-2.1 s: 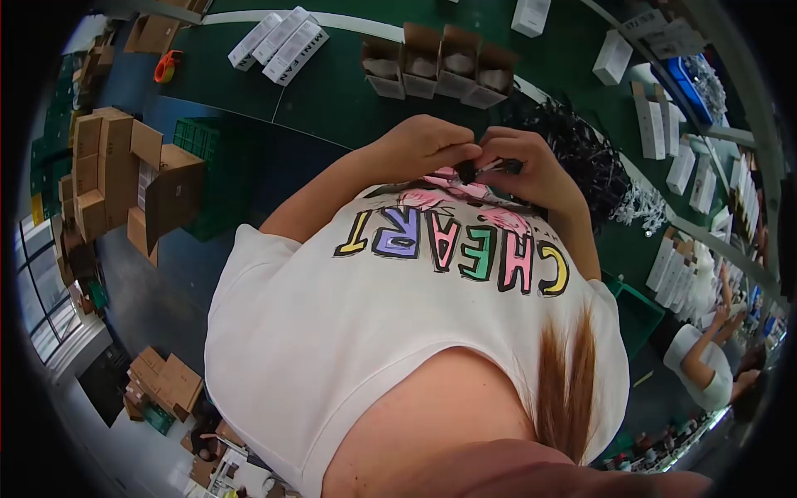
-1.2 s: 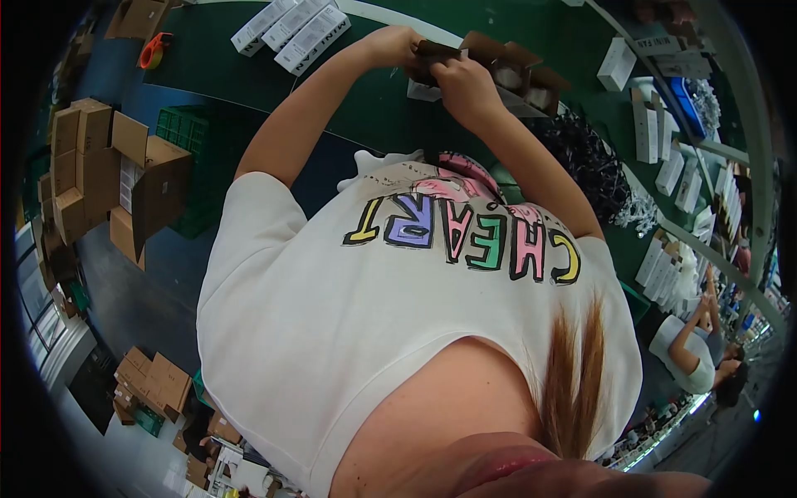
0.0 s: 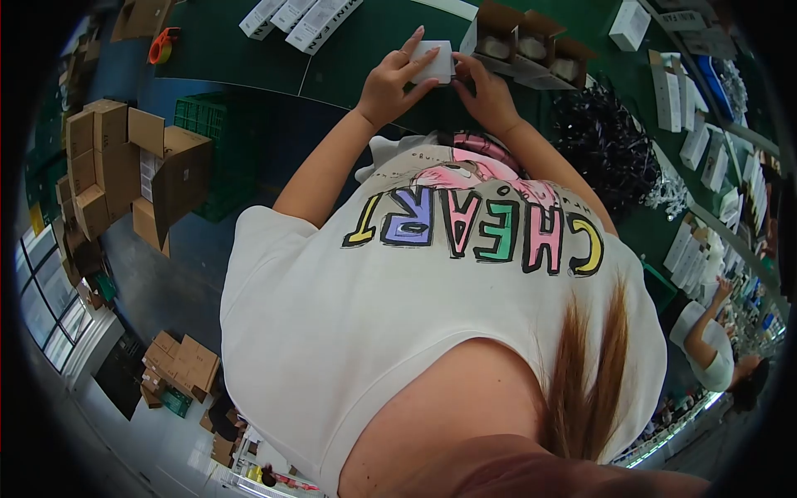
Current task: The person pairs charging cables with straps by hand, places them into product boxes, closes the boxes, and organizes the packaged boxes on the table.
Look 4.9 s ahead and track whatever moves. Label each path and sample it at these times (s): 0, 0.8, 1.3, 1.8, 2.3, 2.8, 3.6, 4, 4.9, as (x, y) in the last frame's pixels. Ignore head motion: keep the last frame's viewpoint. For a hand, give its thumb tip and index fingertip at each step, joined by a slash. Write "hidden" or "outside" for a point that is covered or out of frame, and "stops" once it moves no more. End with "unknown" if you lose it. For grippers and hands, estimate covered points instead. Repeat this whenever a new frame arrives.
white mini fan box: (432, 63) (384, 34) (369, 4) (332, 11) stops
black strap: hidden hidden (624, 123) (618, 138) (609, 160) (612, 214) (584, 127) (593, 127) (549, 157)
coiled white charging cable: hidden hidden hidden hidden (656, 207) (635, 193) (637, 185) (593, 136) (564, 154)
left hand: (431, 77)/(438, 52) (406, 27)/outside (414, 4)/outside (703, 250)/(722, 200) (610, 159)/(605, 162) (625, 171)/(622, 175) (596, 127)/(612, 92) (598, 142)/(616, 112) (552, 137)/(540, 136)
right hand: (459, 87)/(455, 56) (540, 128)/(544, 121) (628, 126)/(623, 123) (722, 208)/(721, 202) (661, 204)/(660, 199) (635, 195)/(634, 197) (636, 184)/(634, 180) (586, 150)/(596, 122) (552, 176)/(552, 170)

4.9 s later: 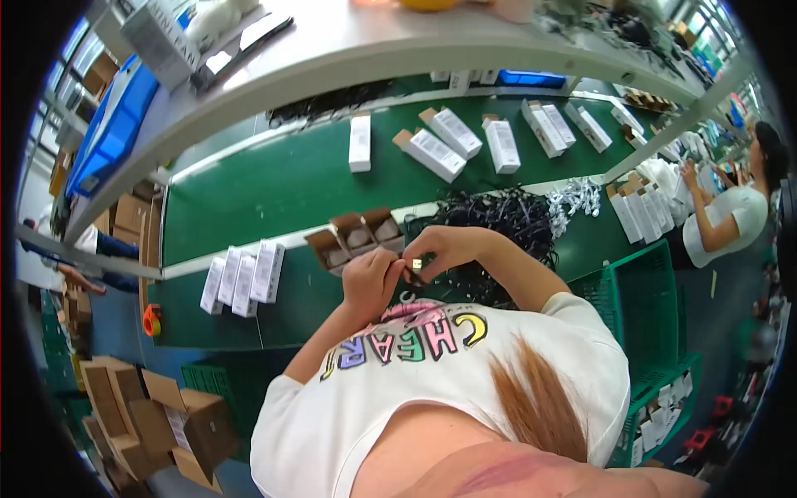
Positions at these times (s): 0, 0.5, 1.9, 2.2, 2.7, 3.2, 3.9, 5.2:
white mini fan box: (330, 253) (330, 253) (323, 275) (326, 277) (325, 278) (284, 269) stops
black strap: (408, 274) (347, 258) hidden hidden hidden hidden hidden hidden
coiled white charging cable: (416, 264) (340, 264) hidden hidden hidden hidden hidden hidden
black strap: hidden hidden hidden hidden hidden hidden (440, 229) (344, 173)
left hand: (399, 262)/(394, 267) (347, 283)/(354, 289) (328, 278)/(326, 264) (337, 288)/(328, 266) (345, 290)/(330, 271) (302, 239)/(292, 226) (546, 339)/(579, 321) (290, 195)/(300, 199)
right hand: (422, 282)/(417, 279) (355, 263)/(346, 252) (352, 282)/(335, 267) (355, 286)/(340, 262) (361, 286)/(345, 270) (404, 279)/(397, 270) (440, 230)/(442, 231) (478, 166)/(477, 165)

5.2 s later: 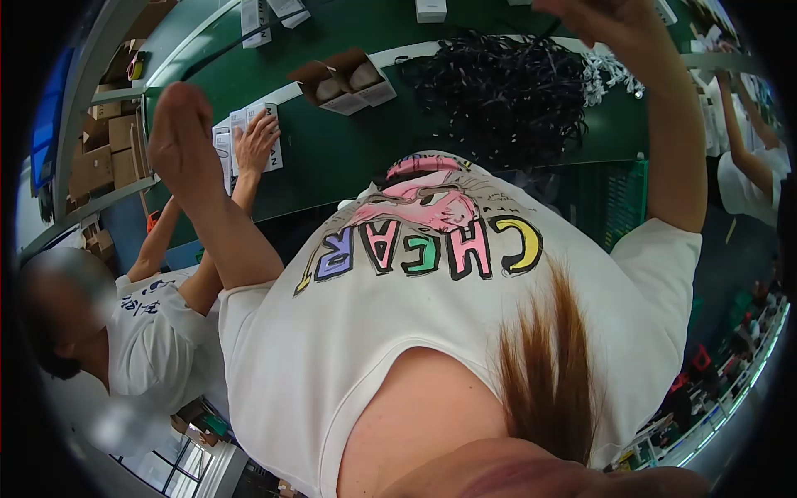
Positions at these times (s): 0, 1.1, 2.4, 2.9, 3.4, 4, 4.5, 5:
white mini fan box: (329, 90) (329, 90) (329, 90) (342, 96) (346, 88) (362, 71) (362, 91) (344, 112)
black strap: (237, 44) (452, 146) (361, 113) (318, 101) (343, 74) hidden hidden hidden
coiled white charging cable: hidden (619, 102) (356, 124) (322, 96) (352, 66) (366, 47) hidden hidden
left hand: (188, 95)/(206, 91) (449, 116)/(444, 122) (364, 127)/(362, 119) (339, 90)/(341, 74) (341, 75)/(345, 73) (359, 65)/(364, 60) (356, 87)/(362, 85) (346, 111)/(346, 100)
right hand: (513, 1)/outside (621, 99)/(621, 101) (366, 121)/(354, 105) (326, 96)/(320, 85) (354, 94)/(346, 90) (368, 72)/(362, 67) (374, 90)/(365, 85) (376, 108)/(361, 96)

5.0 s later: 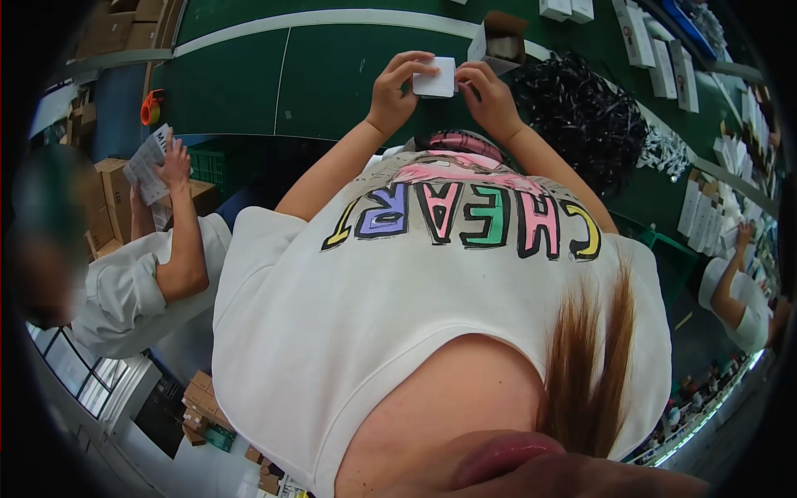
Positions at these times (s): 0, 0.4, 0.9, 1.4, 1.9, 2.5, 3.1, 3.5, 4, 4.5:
white mini fan box: (433, 77) (435, 99) (422, 102) (308, 65) (302, 79) stops
black strap: hidden hidden hidden (549, 83) (613, 93) (782, 210) (730, 200) (621, 191) (622, 194) (590, 158)
coiled white charging cable: hidden hidden hidden hidden hidden hidden hidden (643, 168) (639, 188) (642, 170)
left hand: (428, 77)/(436, 63) (434, 114)/(434, 81) (424, 124)/(405, 81) (325, 78)/(296, 52) (461, 67)/(453, 16) (694, 42)/(684, 57) (703, 165)/(687, 165) (618, 195)/(608, 195) (619, 193)/(627, 183) (603, 150)/(614, 111)
right hand: (462, 89)/(456, 67) (453, 120)/(455, 80) (476, 138)/(471, 124) (548, 90)/(550, 81) (622, 94)/(619, 89) unknown

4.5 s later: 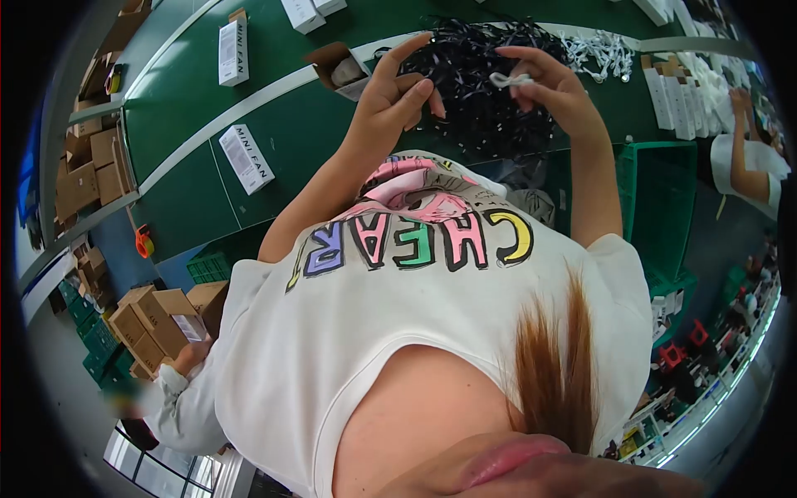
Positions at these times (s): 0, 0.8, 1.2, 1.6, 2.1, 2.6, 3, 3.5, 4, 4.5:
white mini fan box: (344, 72) (344, 72) (344, 72) (365, 77) (365, 82) (346, 104) (338, 114) (338, 113) (342, 108) (342, 108)
black strap: (421, 106) (380, 135) (374, 110) (350, 78) (368, 66) hidden hidden hidden hidden hidden
coiled white charging cable: (511, 80) (377, 156) (362, 124) (352, 80) hidden hidden hidden hidden hidden hidden
left hand: (425, 92)/(425, 51) (375, 124)/(373, 128) (367, 113)/(378, 104) (358, 69)/(351, 57) (366, 69)/(364, 62) (339, 99)/(343, 96) (342, 107)/(324, 89) (350, 130)/(347, 112) (348, 127)/(338, 102) (347, 126)/(344, 102)
right hand: (520, 87)/(500, 54) (397, 133)/(389, 126) (386, 124)/(394, 117) (364, 80)/(356, 65) (390, 68)/(376, 62) (394, 103)/(383, 90) (378, 119)/(360, 104) (379, 116)/(360, 95) (379, 116)/(364, 96) (386, 119)/(361, 108)

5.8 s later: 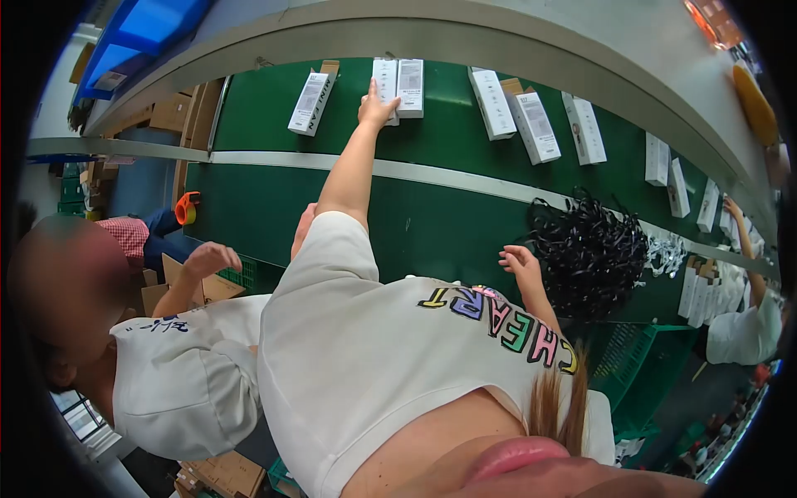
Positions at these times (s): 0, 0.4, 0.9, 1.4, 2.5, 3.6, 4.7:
white mini fan box: (311, 102) (306, 109) (352, 88) (409, 108) (378, 113) (400, 118) (412, 116)
white mini fan box: (385, 85) (372, 101) (372, 91) (433, 112) (403, 116) (429, 121) (438, 125)
white mini fan box: (410, 88) (410, 88) (410, 88) (410, 88) (410, 88) (455, 116) (465, 110)
white mini fan box: (493, 103) (493, 103) (493, 103) (493, 103) (461, 117) (478, 127) (499, 128)
white mini fan box: (534, 126) (534, 126) (534, 126) (518, 137) (500, 129) (505, 139) (509, 165)
white mini fan box: (584, 129) (584, 129) (584, 129) (584, 129) (584, 129) (529, 145) (528, 179)
left hand: (397, 98)/(374, 81) (339, 101)/(316, 86) (364, 92)/(337, 89) (440, 97)/(403, 92) (404, 103)/(379, 94) (424, 110)/(390, 99) (427, 136)/(394, 114)
right hand: (507, 256)/(503, 250) (481, 262)/(479, 255) (475, 256)/(473, 249) (509, 129)/(527, 117) (453, 132)/(443, 118) (531, 126)/(528, 132) (525, 176)/(520, 173)

